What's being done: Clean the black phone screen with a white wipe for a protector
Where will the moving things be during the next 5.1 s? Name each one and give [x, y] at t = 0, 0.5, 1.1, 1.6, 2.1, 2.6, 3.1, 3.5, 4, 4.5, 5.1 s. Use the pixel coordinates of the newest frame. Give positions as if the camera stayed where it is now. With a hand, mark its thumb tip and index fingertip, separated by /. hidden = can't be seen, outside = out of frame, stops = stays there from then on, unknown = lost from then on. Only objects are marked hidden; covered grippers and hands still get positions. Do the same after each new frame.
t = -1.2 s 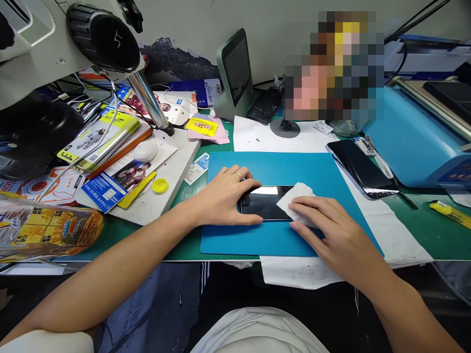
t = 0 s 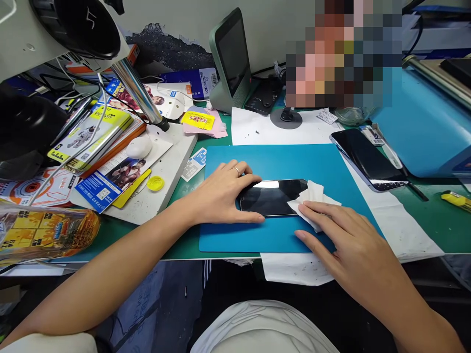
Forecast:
white wipe: [311, 201] [313, 206] [312, 204] [310, 202] [310, 202] [310, 202] [283, 200] [257, 194] [308, 182] stops
black phone with silver edge: [274, 198] [276, 197] [276, 197] [277, 198] [277, 197] [276, 198] [278, 197] stops
left hand: [266, 223]/[264, 181] [267, 224]/[265, 181] [267, 226]/[266, 182] [270, 226]/[268, 181] [269, 225]/[268, 181] [268, 223]/[267, 181] [272, 224]/[267, 182] [244, 170]/[260, 179] [258, 170]/[257, 189] [259, 171]/[251, 193] [258, 170]/[256, 190]
right hand: [301, 232]/[297, 207] [303, 236]/[298, 211] [303, 231]/[297, 207] [298, 225]/[297, 201] [298, 227]/[299, 200] [296, 225]/[298, 202] [267, 229]/[265, 208] [235, 224]/[240, 198] [290, 206]/[293, 183] [292, 210]/[296, 189] [291, 206]/[293, 189]

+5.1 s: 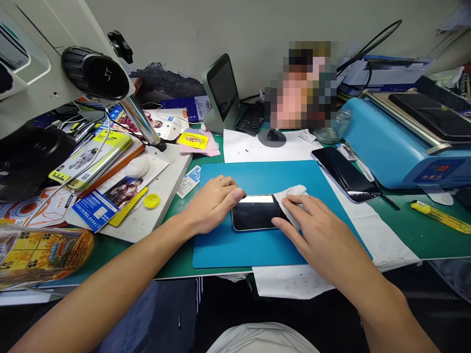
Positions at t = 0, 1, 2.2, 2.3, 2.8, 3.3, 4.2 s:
white wipe: [291, 199] [258, 212] [256, 197] [249, 194] [261, 215] [295, 191] [304, 210]
left hand: [243, 187]/[245, 204] [238, 188]/[249, 189] [228, 178]/[245, 185] [226, 178]/[244, 182] [231, 182]/[246, 186] [235, 182]/[247, 187] [237, 183]/[247, 192]
right hand: [276, 219]/[278, 202] [237, 256]/[240, 222] [233, 237]/[239, 202] [224, 235]/[232, 199] [254, 257]/[245, 225] [282, 226]/[278, 195] [282, 253]/[285, 211]

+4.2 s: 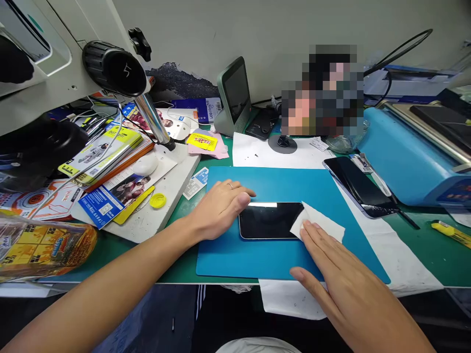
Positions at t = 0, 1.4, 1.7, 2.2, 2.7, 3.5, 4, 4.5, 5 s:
white wipe: [318, 223] [275, 206] [261, 207] [263, 206] [261, 210] [313, 209] [313, 203] [304, 206] [269, 218]
right hand: [292, 267]/[297, 222] [252, 254]/[255, 209] [233, 260]/[236, 211] [231, 258]/[235, 212] [232, 267]/[234, 223] [291, 251]/[294, 211] [284, 236]/[288, 203] [265, 243]/[274, 206] [259, 252]/[250, 226]

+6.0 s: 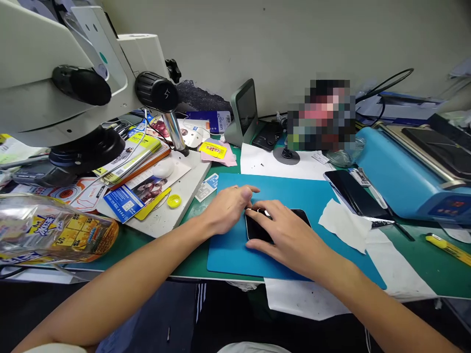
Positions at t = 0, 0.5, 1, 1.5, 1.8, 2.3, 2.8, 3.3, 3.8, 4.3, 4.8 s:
white wipe: [342, 224] [342, 224] [342, 224] [342, 224] [342, 224] [342, 224] [334, 218] [335, 222] [337, 219] [289, 229] [305, 226]
clear screen protector: hidden hidden hidden [258, 225] [257, 227] [289, 187] [287, 192] stops
left hand: [251, 186]/[263, 199] [252, 187]/[260, 194] [250, 184]/[252, 211] [251, 186]/[250, 211] [249, 187]/[251, 210] [251, 185]/[250, 209] [257, 189]/[255, 207] [258, 190]/[257, 207] stops
right hand: [250, 243]/[246, 214] [253, 245]/[246, 212] [251, 245]/[247, 215] [254, 243]/[247, 214] [259, 246]/[251, 217] [306, 187]/[307, 151] [319, 206]/[326, 184] [343, 223]/[333, 219] [339, 222]/[336, 224] [279, 253]/[276, 220] [277, 260]/[283, 216]

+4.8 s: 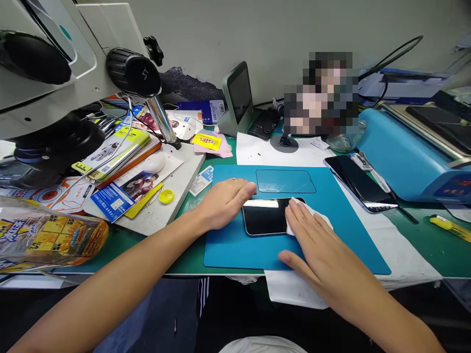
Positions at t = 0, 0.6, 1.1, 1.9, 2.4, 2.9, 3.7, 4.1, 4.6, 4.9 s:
white wipe: [306, 216] [291, 211] [291, 213] [291, 219] [289, 214] [289, 210] [280, 204] [268, 205] [259, 207] [254, 208]
left hand: [256, 182]/[256, 199] [257, 182]/[258, 199] [257, 182]/[259, 199] [254, 179]/[259, 199] [255, 180]/[260, 199] [255, 181]/[260, 199] [252, 179]/[259, 195] [237, 170]/[250, 180] [221, 166]/[236, 164] [223, 165]/[238, 163]
right hand: [278, 252]/[283, 206] [266, 251]/[269, 205] [264, 250]/[271, 203] [269, 236]/[276, 190] [269, 235]/[274, 189] [272, 233]/[273, 187] [260, 237]/[256, 184] [245, 236]/[246, 185] unknown

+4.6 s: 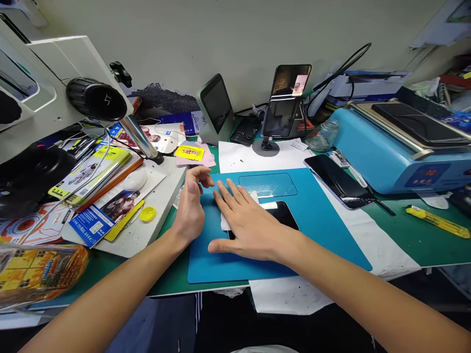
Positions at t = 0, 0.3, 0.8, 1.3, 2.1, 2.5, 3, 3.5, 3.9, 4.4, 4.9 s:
white wipe: [239, 214] [234, 215] [277, 216] [232, 210] [267, 211] [236, 214] [279, 221] [237, 218] [279, 227] [231, 217] [274, 229]
left hand: [190, 179]/[212, 173] [191, 179]/[214, 173] [193, 176]/[218, 174] [191, 178]/[218, 175] [199, 179]/[226, 183] [195, 179]/[224, 183] [202, 180]/[228, 186] stops

